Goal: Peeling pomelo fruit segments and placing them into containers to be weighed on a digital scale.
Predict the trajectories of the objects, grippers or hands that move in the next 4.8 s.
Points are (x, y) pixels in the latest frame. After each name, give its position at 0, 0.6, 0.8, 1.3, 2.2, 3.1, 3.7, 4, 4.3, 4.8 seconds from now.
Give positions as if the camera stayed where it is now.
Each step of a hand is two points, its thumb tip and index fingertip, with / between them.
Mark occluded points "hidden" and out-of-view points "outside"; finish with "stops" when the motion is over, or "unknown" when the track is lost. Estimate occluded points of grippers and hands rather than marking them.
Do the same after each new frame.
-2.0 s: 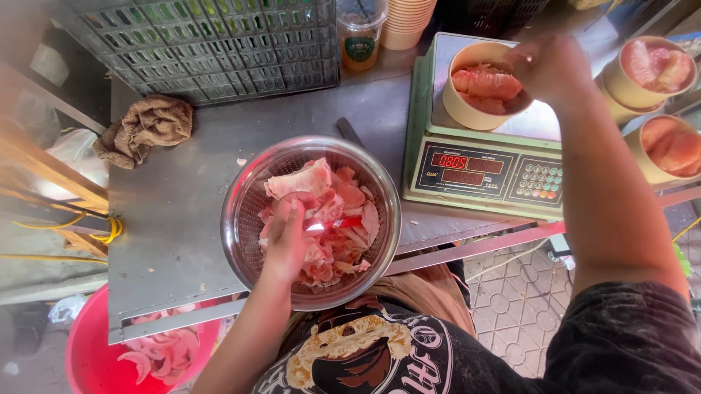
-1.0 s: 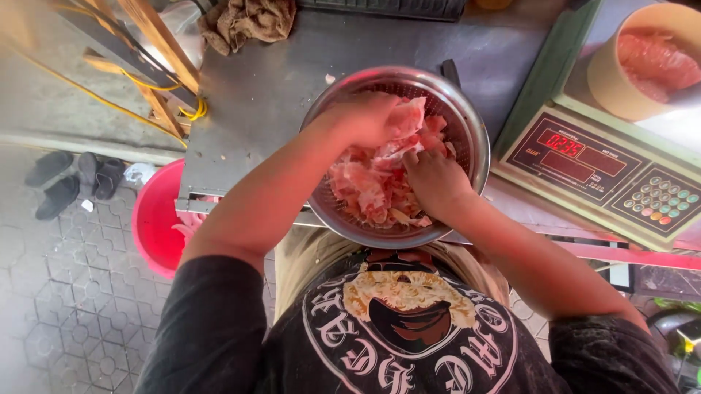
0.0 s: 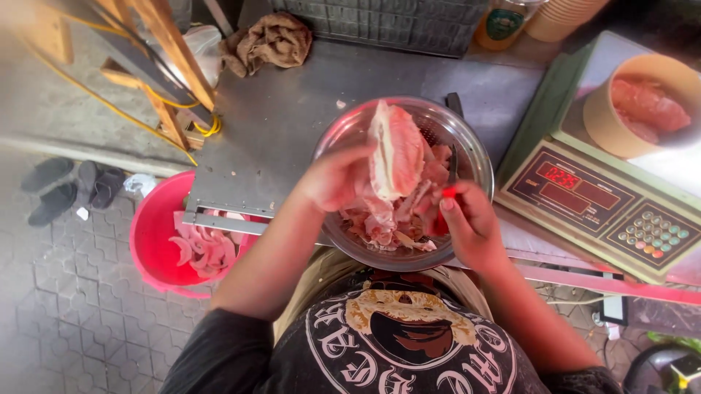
red-handled paring knife: (450, 188) (393, 207) (394, 206) (373, 186) (378, 168) (406, 163) (398, 133) (414, 154) (432, 158) (468, 167)
pink pomelo segment: (395, 150) (377, 150) (379, 151) (380, 156) (386, 167) (381, 175) (384, 185) (370, 190) (364, 170) (380, 167)
left hand: (371, 139)/(401, 136) (347, 127)/(395, 117) (349, 132)/(393, 120) (348, 136)/(393, 130) (358, 141)/(394, 135) (356, 148)/(385, 140) (366, 155)/(397, 142) (353, 164)/(379, 156) (338, 154)/(357, 134) (362, 154)/(374, 142)
right hand: (449, 200)/(436, 196) (411, 222)/(403, 187) (409, 218)/(402, 180) (402, 209)/(394, 163) (407, 186)/(402, 146) (415, 171)/(427, 121) (418, 160)/(409, 133) (429, 170)/(420, 171) (424, 186)/(424, 153) (446, 181)/(449, 174)

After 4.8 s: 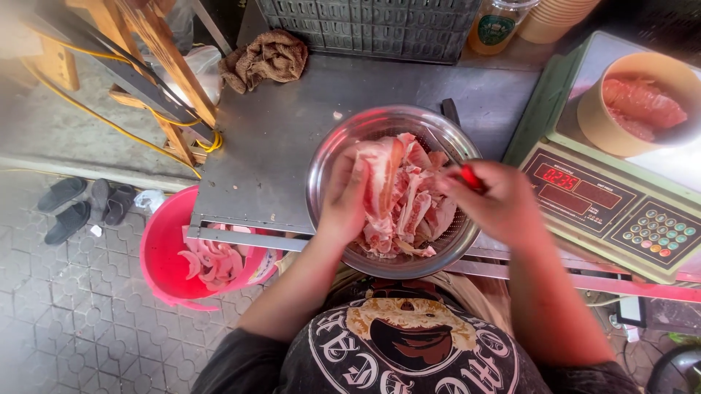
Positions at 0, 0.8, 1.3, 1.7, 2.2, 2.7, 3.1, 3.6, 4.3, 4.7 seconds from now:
red-handled paring knife: (467, 174) (442, 161) (422, 167) (453, 159) (417, 182) (406, 189) (446, 168) (513, 147) (400, 171) (401, 168)
pink pomelo segment: (380, 175) (389, 173) (384, 176) (381, 183) (355, 157) (364, 164) (383, 175) (349, 192) (354, 152) (355, 156)
left hand: (362, 164)/(373, 152) (376, 175)/(381, 150) (403, 192)/(381, 154) (364, 170)/(377, 153) (352, 157)/(334, 137) (328, 137)/(369, 130) (368, 141)/(403, 139) (344, 152)/(399, 147) (348, 148)/(363, 128) (345, 152)/(372, 135)
right hand: (445, 188)/(447, 182) (415, 173)/(415, 169) (414, 175)/(412, 177) (434, 176)/(435, 179) (392, 188)/(397, 181) (400, 192)/(406, 179) (416, 183)/(430, 151) (470, 163)/(463, 162) (413, 189)/(416, 154) (411, 186)/(411, 163)

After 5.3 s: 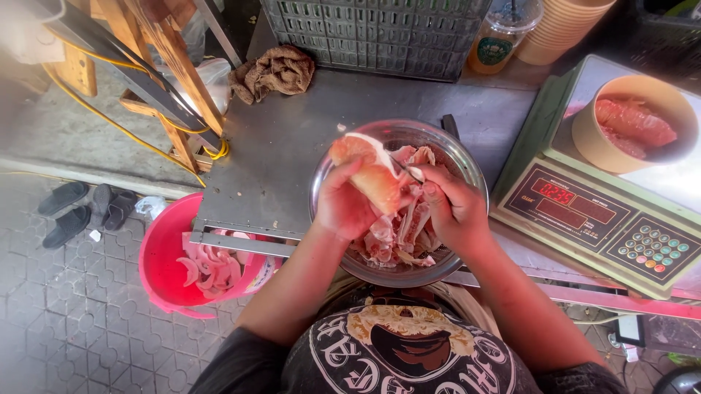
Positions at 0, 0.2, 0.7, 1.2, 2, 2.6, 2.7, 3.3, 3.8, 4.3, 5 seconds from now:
red-handled paring knife: (409, 171) (403, 170) (442, 165) (484, 159) (445, 202) (445, 202) (445, 202) hidden hidden hidden hidden
pink pomelo segment: (368, 172) (362, 174) (361, 179) (365, 221) (395, 172) (399, 176) (399, 177) (396, 184) (401, 186) (404, 183) (422, 183)
left hand: (355, 157)/(392, 142) (354, 159)/(393, 141) (359, 168)/(388, 156) (367, 207)/(389, 205) (387, 179)/(384, 156) (393, 189)/(387, 163) (393, 190)/(383, 162) (401, 195)/(390, 163) (407, 212)/(391, 166) (404, 207)/(392, 165) (401, 197)/(407, 161)
right hand: (426, 184)/(418, 165) (421, 181)/(416, 168) (435, 180)/(416, 161) (460, 160)/(472, 164) (407, 195)/(417, 137) (400, 186)/(417, 143) (401, 187)/(416, 145) (411, 191)/(406, 164) (406, 189)/(400, 159) (418, 185)/(413, 156) (451, 159)/(442, 148)

